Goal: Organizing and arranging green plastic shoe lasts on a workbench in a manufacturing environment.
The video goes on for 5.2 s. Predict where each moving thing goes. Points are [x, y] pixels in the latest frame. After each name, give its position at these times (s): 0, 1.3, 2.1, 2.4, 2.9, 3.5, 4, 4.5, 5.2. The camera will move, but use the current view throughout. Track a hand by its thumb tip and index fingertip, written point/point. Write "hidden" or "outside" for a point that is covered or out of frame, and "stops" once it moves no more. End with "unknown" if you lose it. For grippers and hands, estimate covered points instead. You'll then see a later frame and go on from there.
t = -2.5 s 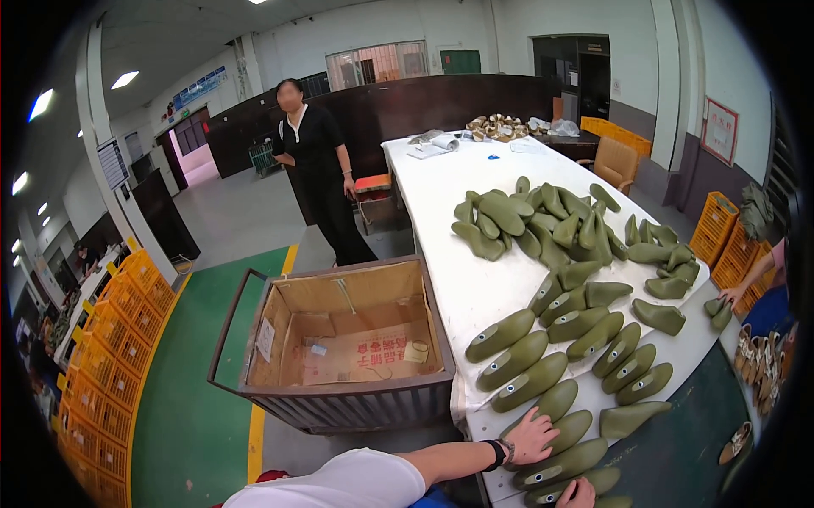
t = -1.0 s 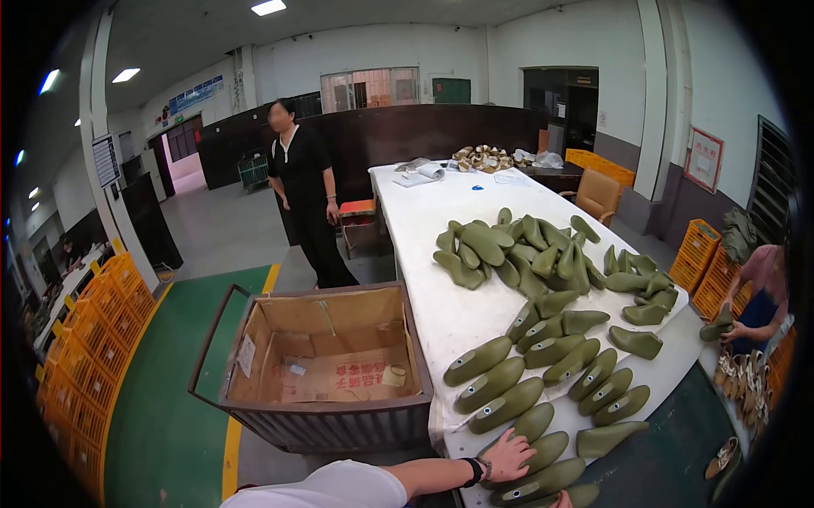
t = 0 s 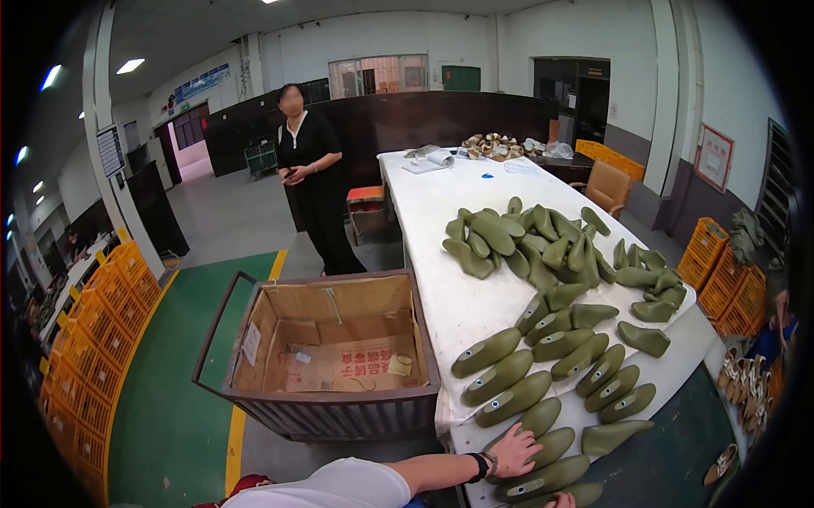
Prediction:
left hand: [532, 463]/[539, 446] [429, 465]/[434, 440] [351, 462]/[348, 451] [359, 454]/[359, 446] [333, 445]/[331, 441] [376, 453]/[393, 439] [492, 369]/[495, 346] [493, 350]/[488, 347] [495, 348]/[487, 344]
right hand: [553, 500]/[560, 493] [561, 495]/[563, 493] [557, 495]/[563, 492] [571, 503]/[586, 502] outside outside outside outside [572, 502]/[576, 502]

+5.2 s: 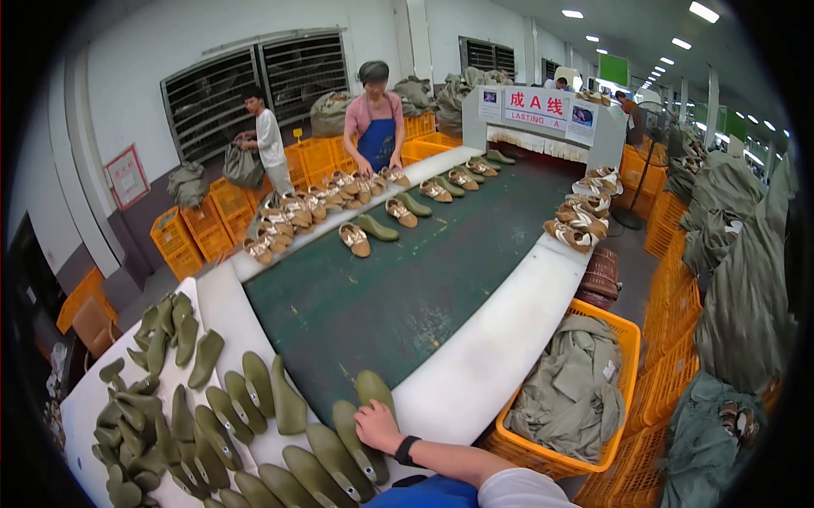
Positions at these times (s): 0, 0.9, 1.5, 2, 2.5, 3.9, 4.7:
right hand: [359, 423]/[358, 418] [358, 424]/[359, 422] [388, 353]/[385, 339] [449, 304]/[447, 304] [353, 435]/[352, 432] [360, 432]/[359, 431] [361, 433]/[360, 431]

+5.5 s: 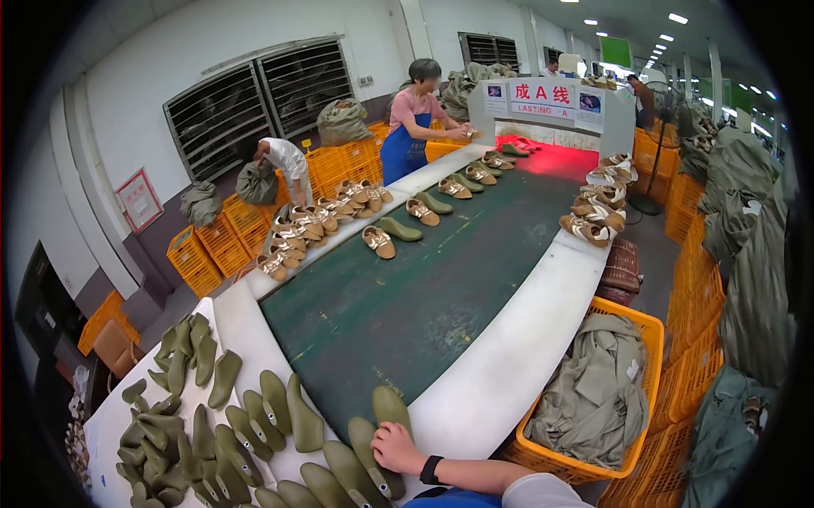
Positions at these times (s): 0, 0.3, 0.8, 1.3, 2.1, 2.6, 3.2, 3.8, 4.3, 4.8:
right hand: [376, 449]/[375, 447] [375, 449]/[375, 448] [376, 450]/[376, 447] [377, 449]/[376, 448] [377, 449]/[376, 446] [384, 446]/[382, 442] [389, 433]/[380, 415] [372, 440]/[378, 430] stops

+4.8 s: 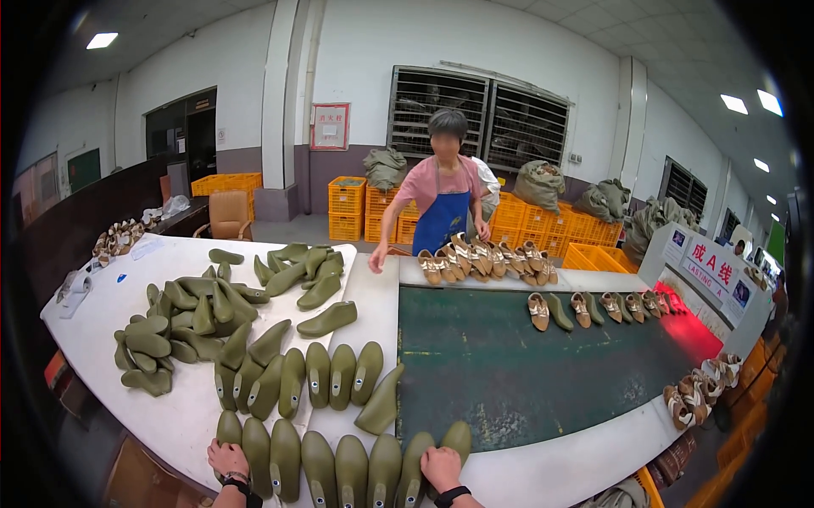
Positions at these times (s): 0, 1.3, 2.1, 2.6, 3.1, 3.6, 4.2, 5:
left hand: [229, 447]/[228, 449] [264, 464]/[251, 452] [349, 482]/[342, 464] [365, 492]/[356, 472] [361, 487]/[356, 472] [359, 485]/[354, 471] [359, 485]/[353, 471] [366, 486]/[358, 473]

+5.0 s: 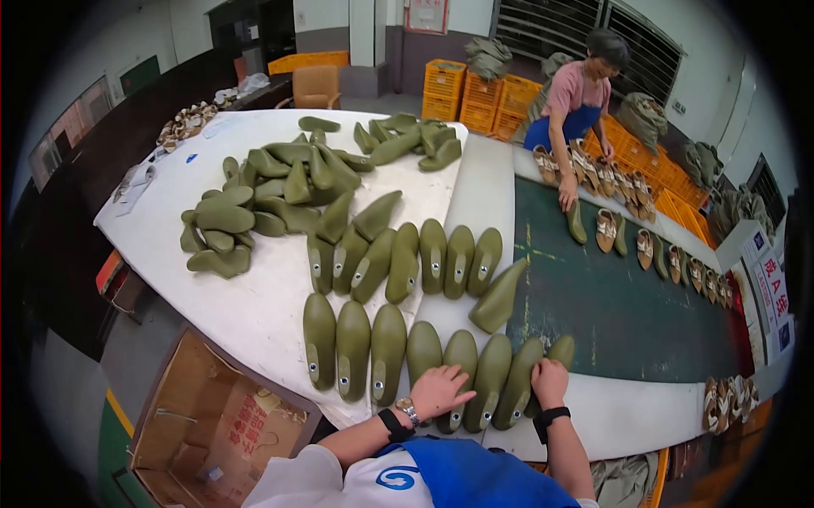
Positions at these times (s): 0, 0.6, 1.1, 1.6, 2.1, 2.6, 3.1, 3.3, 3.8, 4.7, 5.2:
green plastic shoe last: [224, 218] [224, 218] [224, 218] [218, 217] [216, 222] [303, 265] [263, 271] stops
green plastic shoe last: [296, 184] [296, 184] [296, 184] [296, 184] [296, 184] [296, 184] [304, 182] [304, 174] [318, 160] [347, 170] [390, 174]
green plastic shoe last: [319, 170] [319, 170] [319, 170] [319, 170] [319, 170] [319, 170] [319, 170] [319, 170] [363, 148] [395, 139] [395, 139]
green plastic shoe last: [338, 170] [338, 170] [338, 170] [338, 170] [338, 170] [338, 170] [338, 170] [338, 170] [364, 169] [395, 149] [395, 149]
left hand: [471, 394]/[465, 377] [347, 342]/[326, 319] [303, 328]/[282, 311] [261, 231]/[256, 211] [189, 216]/[188, 215] [306, 245]/[298, 229] [308, 190]/[290, 186] [323, 187]/[294, 182] [354, 159]/[352, 157] [351, 180]/[343, 171] [399, 191]/[393, 185]
right hand: [540, 366]/[542, 370] [539, 365]/[542, 367] [541, 363]/[544, 363] [552, 369]/[555, 365] [532, 292]/[534, 286] [491, 288]/[490, 281] [497, 300]/[498, 292] [485, 296]/[485, 290] [468, 289]/[468, 283] [495, 311]/[497, 308] [495, 324]/[495, 322]

